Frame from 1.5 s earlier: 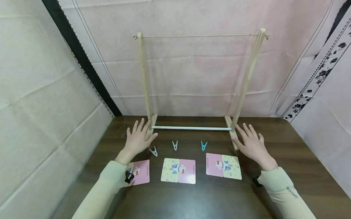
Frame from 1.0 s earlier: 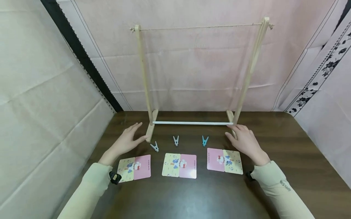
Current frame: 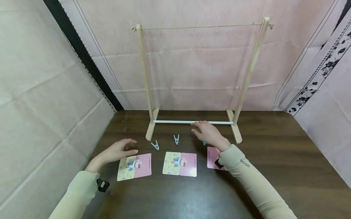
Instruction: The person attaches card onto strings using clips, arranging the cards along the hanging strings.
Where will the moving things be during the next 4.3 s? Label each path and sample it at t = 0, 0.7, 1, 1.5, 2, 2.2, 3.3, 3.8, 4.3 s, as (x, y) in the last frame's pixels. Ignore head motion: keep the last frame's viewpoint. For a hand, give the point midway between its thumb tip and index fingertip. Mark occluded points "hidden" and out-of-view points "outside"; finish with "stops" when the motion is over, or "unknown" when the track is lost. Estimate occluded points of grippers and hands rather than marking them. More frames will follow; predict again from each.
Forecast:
pale blue-grey clothespin: (177, 139) (177, 139) (177, 139) (177, 139) (177, 139) (177, 139) (176, 139) (177, 136) (183, 134)
left hand: (136, 147) (136, 155) (135, 157) (136, 162) (136, 164) (135, 164) (136, 161) (134, 162) (133, 158)
right hand: (190, 127) (180, 131) (176, 135) (174, 138) (172, 140) (171, 141) (173, 137) (175, 136) (179, 132)

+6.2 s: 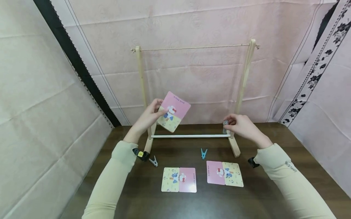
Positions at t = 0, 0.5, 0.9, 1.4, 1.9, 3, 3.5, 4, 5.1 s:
pink and yellow cartoon card: (173, 112) (187, 88) (193, 81) (192, 77) (193, 76) (193, 72) stops
pale blue-grey clothespin: (225, 127) (234, 101) (231, 63) (215, 39) (207, 32) (195, 42) (194, 45) (194, 46) (193, 48)
left hand: (165, 107) (177, 85) (184, 79) (183, 75) (183, 74) (184, 70) stops
right hand: (223, 123) (231, 97) (230, 59) (215, 33) (206, 24) (193, 34) (192, 38) stops

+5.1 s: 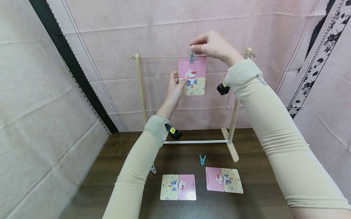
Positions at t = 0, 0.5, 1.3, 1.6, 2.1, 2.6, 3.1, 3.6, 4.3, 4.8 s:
left hand: (183, 75) (184, 75) (181, 82) (178, 86) (171, 91) (164, 96) (157, 100) (149, 104) (139, 115) (134, 124)
right hand: (190, 46) (190, 46) (192, 40) (194, 41) (203, 42) (207, 54) (210, 65) (208, 82) (210, 106) (210, 120)

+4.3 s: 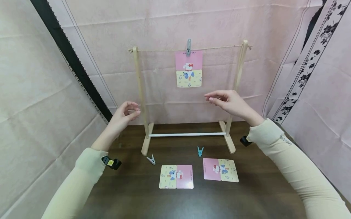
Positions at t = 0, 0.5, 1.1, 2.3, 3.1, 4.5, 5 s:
left hand: (138, 108) (133, 117) (130, 128) (136, 141) (142, 144) (150, 154) (149, 158)
right hand: (206, 99) (206, 112) (207, 123) (203, 139) (189, 153) (184, 169) (185, 170)

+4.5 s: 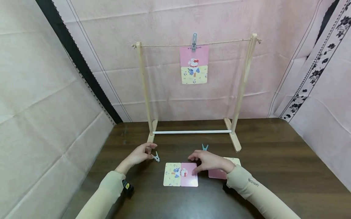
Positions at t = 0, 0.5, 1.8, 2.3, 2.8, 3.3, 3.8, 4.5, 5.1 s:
pink and yellow cartoon card: (181, 175) (181, 175) (183, 174) (183, 174) (183, 171) (182, 170) (182, 169) (183, 161) (181, 155)
pale blue-grey clothespin: (156, 157) (156, 157) (156, 159) (156, 159) (154, 159) (153, 157) (152, 153) (151, 145) (146, 134)
left hand: (154, 152) (153, 156) (153, 158) (152, 159) (151, 158) (150, 157) (149, 152) (147, 143) (142, 133)
right hand: (189, 167) (189, 169) (191, 169) (191, 169) (191, 166) (190, 163) (189, 159) (193, 156) (193, 152)

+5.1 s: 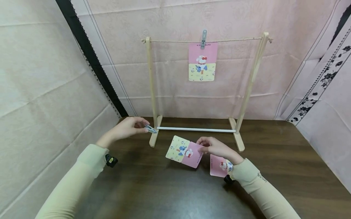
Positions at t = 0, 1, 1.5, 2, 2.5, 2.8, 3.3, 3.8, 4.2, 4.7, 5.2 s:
pink and yellow cartoon card: (185, 151) (182, 134) (184, 124) (186, 122) (186, 114) (185, 108) (183, 98) (179, 86) (174, 79) (172, 75) (171, 74)
pale blue-grey clothespin: (151, 129) (146, 109) (146, 106) (146, 102) (146, 96) (144, 88) (146, 71) (150, 53) (150, 46) (152, 38) (156, 29)
left hand: (147, 128) (142, 107) (142, 103) (143, 99) (143, 94) (140, 84) (141, 68) (145, 50) (144, 43) (147, 34) (149, 25)
right hand: (197, 149) (195, 138) (196, 131) (197, 130) (197, 123) (196, 117) (193, 108) (188, 98) (183, 91) (181, 86) (179, 85)

